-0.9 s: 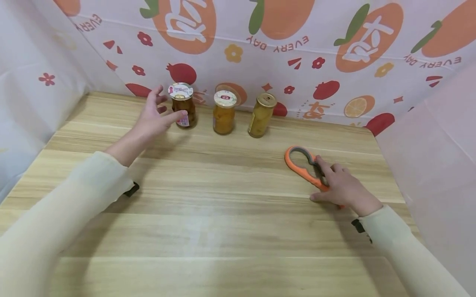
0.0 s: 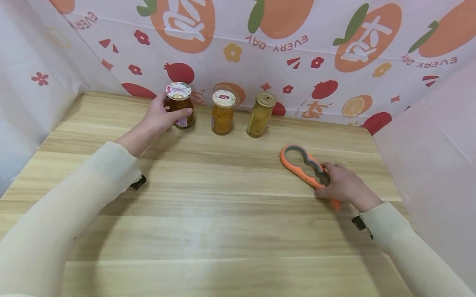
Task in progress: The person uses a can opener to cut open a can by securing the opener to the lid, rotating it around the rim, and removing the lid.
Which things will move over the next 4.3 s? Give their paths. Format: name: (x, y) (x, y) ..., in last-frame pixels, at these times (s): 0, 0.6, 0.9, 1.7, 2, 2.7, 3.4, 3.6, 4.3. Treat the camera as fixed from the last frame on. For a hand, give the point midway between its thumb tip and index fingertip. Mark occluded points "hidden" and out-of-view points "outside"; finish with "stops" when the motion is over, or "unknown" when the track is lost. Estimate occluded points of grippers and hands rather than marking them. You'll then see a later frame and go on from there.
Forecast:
orange and gray jar opener: (307, 168) (299, 167) (291, 168) (275, 171) (270, 170) (264, 166) (255, 164) (253, 166) (248, 170)
glass jar of dark brown fruit: (181, 110) (180, 117) (181, 122) (192, 142) (203, 152) (213, 163) (226, 173) (227, 175) (231, 178)
white lid with pink lettering: (178, 91) (178, 98) (179, 104) (191, 125) (202, 135) (214, 147) (230, 161) (232, 164) (233, 168)
left hand: (171, 97) (170, 106) (171, 114) (184, 133) (194, 145) (207, 157) (221, 176) (223, 179) (239, 176)
right hand: (306, 181) (296, 177) (290, 177) (276, 180) (271, 178) (268, 175) (259, 172) (255, 173) (251, 176)

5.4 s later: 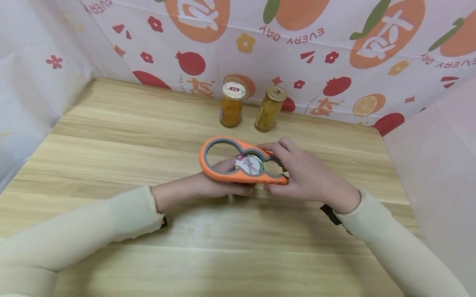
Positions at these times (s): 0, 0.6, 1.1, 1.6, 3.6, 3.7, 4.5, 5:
left hand: (249, 173) (246, 174) (247, 173) (249, 172) (248, 156) (247, 156) (252, 183) unknown
right hand: (248, 168) (242, 163) (240, 162) (241, 163) (251, 165) (251, 165) (244, 157) (244, 155)

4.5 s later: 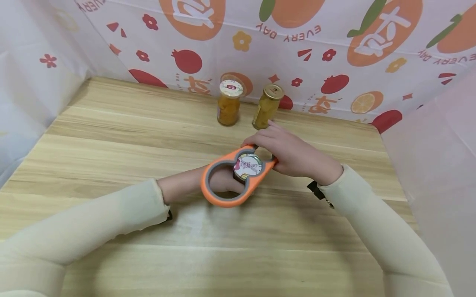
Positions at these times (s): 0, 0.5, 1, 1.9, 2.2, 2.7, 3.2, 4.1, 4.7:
orange and gray jar opener: (242, 171) (242, 170) (250, 167) (254, 171) (256, 173) (255, 173) (253, 173) (251, 173) (245, 178)
glass jar of dark brown fruit: (242, 177) (239, 174) (234, 172) (186, 156) (171, 147) (160, 142) stops
white lid with pink lettering: (248, 166) (248, 165) (256, 162) (261, 168) (263, 169) (262, 170) (261, 170) (259, 169) (253, 174)
right hand: (241, 157) (241, 154) (249, 155) (254, 163) (256, 163) (256, 164) (254, 164) (251, 163) (245, 167)

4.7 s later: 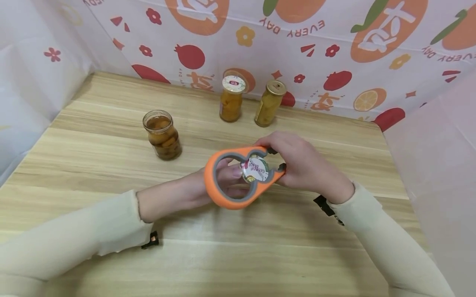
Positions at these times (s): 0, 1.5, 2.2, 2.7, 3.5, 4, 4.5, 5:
orange and gray jar opener: (248, 173) (246, 175) (253, 171) (256, 171) (255, 174) (255, 175) (261, 173) (269, 176)
white lid with pink lettering: (255, 169) (252, 173) (224, 172) (191, 176) (171, 177) (170, 179) hidden hidden
left hand: (245, 164) (244, 162) (218, 177) (191, 180) (167, 181) (166, 183) (215, 166) (214, 89)
right hand: (247, 162) (248, 159) (257, 157) (263, 158) (259, 161) (259, 162) (266, 162) (275, 163)

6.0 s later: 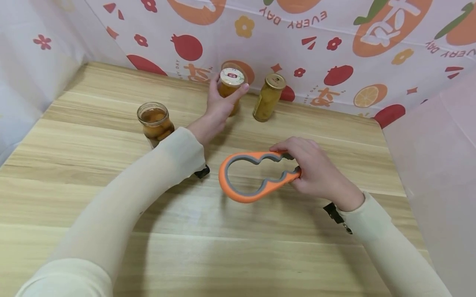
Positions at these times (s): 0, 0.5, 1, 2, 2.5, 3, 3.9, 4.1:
orange and gray jar opener: (262, 173) (260, 173) (259, 172) (259, 172) (259, 172) (260, 168) (256, 166) (253, 164)
glass jar of orange fruit: (230, 97) (229, 97) (232, 106) (239, 125) (244, 138) (245, 153) (246, 171) (246, 171)
white lid with red logo: (232, 76) (231, 77) (233, 86) (243, 106) (249, 122) (250, 134) (254, 162) (254, 161)
left hand: (220, 76) (221, 80) (224, 90) (233, 111) (239, 127) (237, 141) (253, 166) (246, 150)
right hand: (269, 161) (266, 161) (265, 160) (263, 161) (265, 160) (267, 157) (261, 153) (257, 153)

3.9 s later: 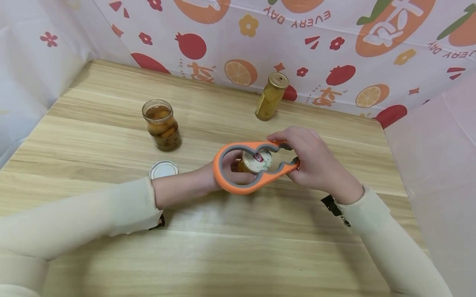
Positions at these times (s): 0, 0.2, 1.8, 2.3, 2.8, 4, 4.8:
orange and gray jar opener: (259, 163) (256, 162) (251, 160) (251, 161) (251, 164) (257, 164) (275, 167)
white lid with red logo: (257, 159) (257, 159) (257, 158) (257, 158) (258, 158) (262, 155) (280, 159)
left hand: (256, 163) (249, 148) (256, 162) unknown
right hand: (264, 151) (261, 151) (254, 151) (250, 155) (245, 150) (242, 145) (259, 148)

